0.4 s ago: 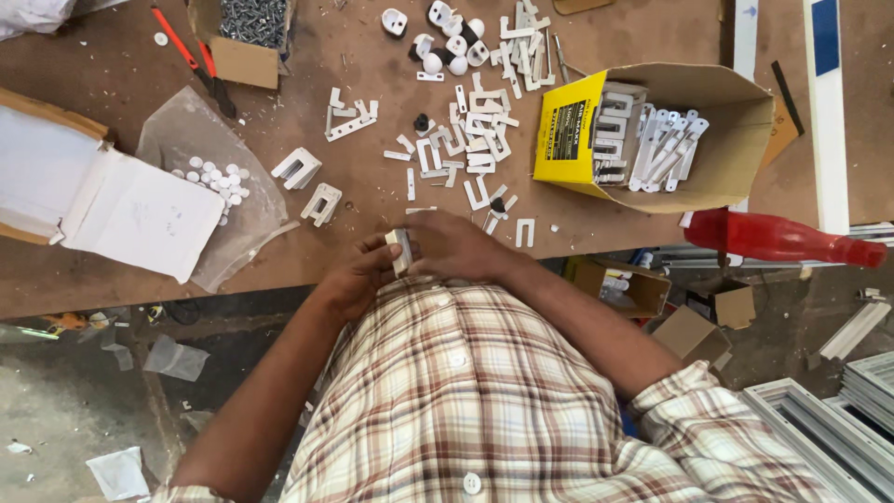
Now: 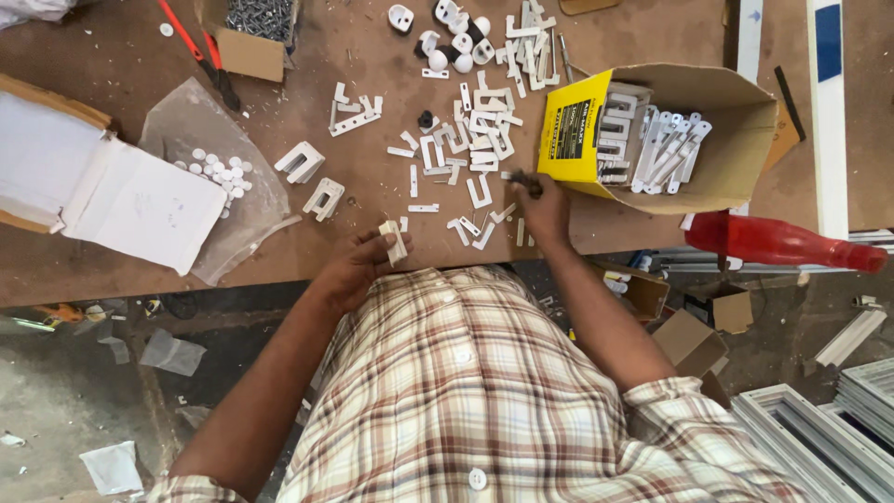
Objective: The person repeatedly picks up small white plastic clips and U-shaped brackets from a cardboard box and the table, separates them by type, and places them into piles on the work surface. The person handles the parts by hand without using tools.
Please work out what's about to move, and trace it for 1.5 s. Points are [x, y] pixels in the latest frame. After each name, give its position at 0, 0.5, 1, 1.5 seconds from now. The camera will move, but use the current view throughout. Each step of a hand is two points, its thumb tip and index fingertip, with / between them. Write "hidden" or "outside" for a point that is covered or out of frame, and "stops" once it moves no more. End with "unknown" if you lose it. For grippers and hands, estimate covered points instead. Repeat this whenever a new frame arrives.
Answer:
white plastic U-shaped bracket: [394, 242] [368, 240] [394, 233] [436, 222]
thin white U-shaped clip: [524, 232] [524, 232] [518, 214] [443, 224]
small black plastic piece: [520, 177] [509, 160] stops
left hand: [392, 236]/[401, 231] [362, 235]/[371, 228] [394, 230]/[402, 223] [436, 226]/[440, 214]
right hand: [510, 180]/[523, 170] [526, 226]/[555, 214] [509, 219]/[526, 197] [448, 225]/[448, 208]

